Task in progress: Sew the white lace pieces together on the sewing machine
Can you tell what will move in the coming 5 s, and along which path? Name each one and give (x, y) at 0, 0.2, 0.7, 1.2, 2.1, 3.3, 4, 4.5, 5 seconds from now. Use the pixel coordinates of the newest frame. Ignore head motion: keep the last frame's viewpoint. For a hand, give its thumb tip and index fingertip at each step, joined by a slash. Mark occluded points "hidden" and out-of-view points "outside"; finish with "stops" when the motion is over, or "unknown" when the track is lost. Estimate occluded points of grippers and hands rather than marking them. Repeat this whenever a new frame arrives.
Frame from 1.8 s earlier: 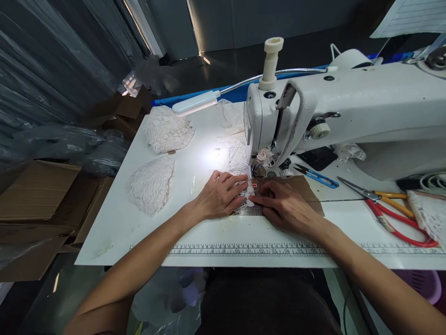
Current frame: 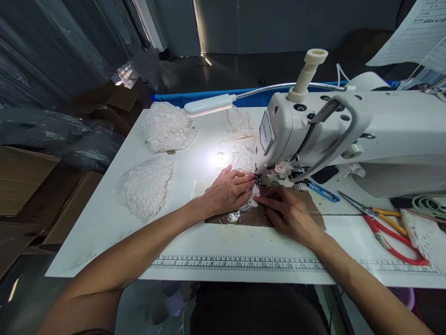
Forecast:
white lace piece: (247, 182) (248, 182) (247, 180) (246, 172) (245, 165) (248, 172) stops
blue thread snips: (321, 191) (321, 191) (321, 191) (321, 191) (321, 191) (321, 191) (315, 185) (311, 181) hidden
left hand: (252, 194)/(256, 186) (253, 194)/(255, 186) (254, 199)/(257, 193) (255, 190)/(255, 185) (252, 180)/(250, 183) (253, 195)/(254, 196) (254, 195)/(255, 196) (255, 193)/(257, 190) (253, 186)/(251, 170)
right hand: (268, 209)/(255, 202) (268, 210)/(255, 201) (268, 210)/(255, 200) (266, 200)/(255, 187) (267, 203)/(258, 192) (287, 200)/(273, 194) (303, 194)/(295, 185) (313, 192)/(311, 192) (268, 187)/(270, 189)

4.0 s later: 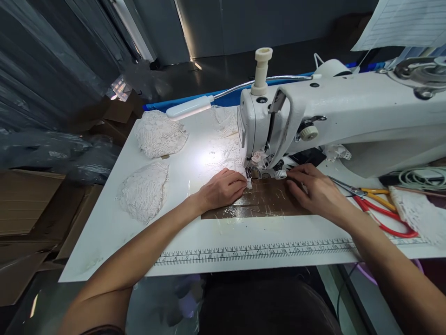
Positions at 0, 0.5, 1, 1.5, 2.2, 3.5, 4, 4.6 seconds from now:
white lace piece: (237, 167) (235, 171) (235, 168) (235, 167) (231, 179) (235, 167) (234, 180) (236, 181)
blue thread snips: (303, 172) (299, 169) hidden hidden hidden (313, 177) (313, 177) (320, 179)
left hand: (245, 188)/(247, 189) (245, 186)/(247, 183) (243, 180)/(241, 165) (241, 178)/(240, 166) (236, 173)/(234, 172) (243, 187)/(240, 189) (244, 176)/(245, 177) (239, 177)/(246, 176)
right hand: (291, 182)/(285, 174) (301, 178)/(301, 180) (258, 179)/(262, 182) (251, 179)/(256, 180) (286, 190)/(288, 192) (271, 190)/(263, 188) (262, 188)/(254, 185) (282, 177)/(274, 176)

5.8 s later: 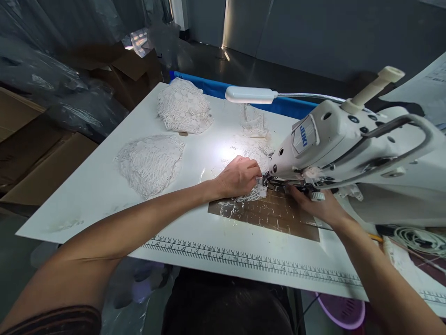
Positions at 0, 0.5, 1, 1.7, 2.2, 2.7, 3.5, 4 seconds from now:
white lace piece: (252, 186) (253, 187) (254, 187) (263, 178) (262, 164) (259, 171) stops
blue thread snips: (287, 184) (291, 186) (320, 198) (324, 204) stops
left hand: (253, 176)/(258, 181) (254, 177)/(259, 182) (261, 181)/(259, 183) (256, 211)/(258, 207) (265, 186)/(262, 189) (261, 192)/(260, 194) (260, 194)/(258, 195) (260, 196)/(257, 198)
right hand: (292, 189)/(291, 188) (283, 185)/(283, 182) (311, 197)/(304, 191) (296, 205)/(285, 200) (274, 207)/(265, 195) (272, 208)/(261, 198) (280, 198)/(271, 187) (273, 206)/(262, 195)

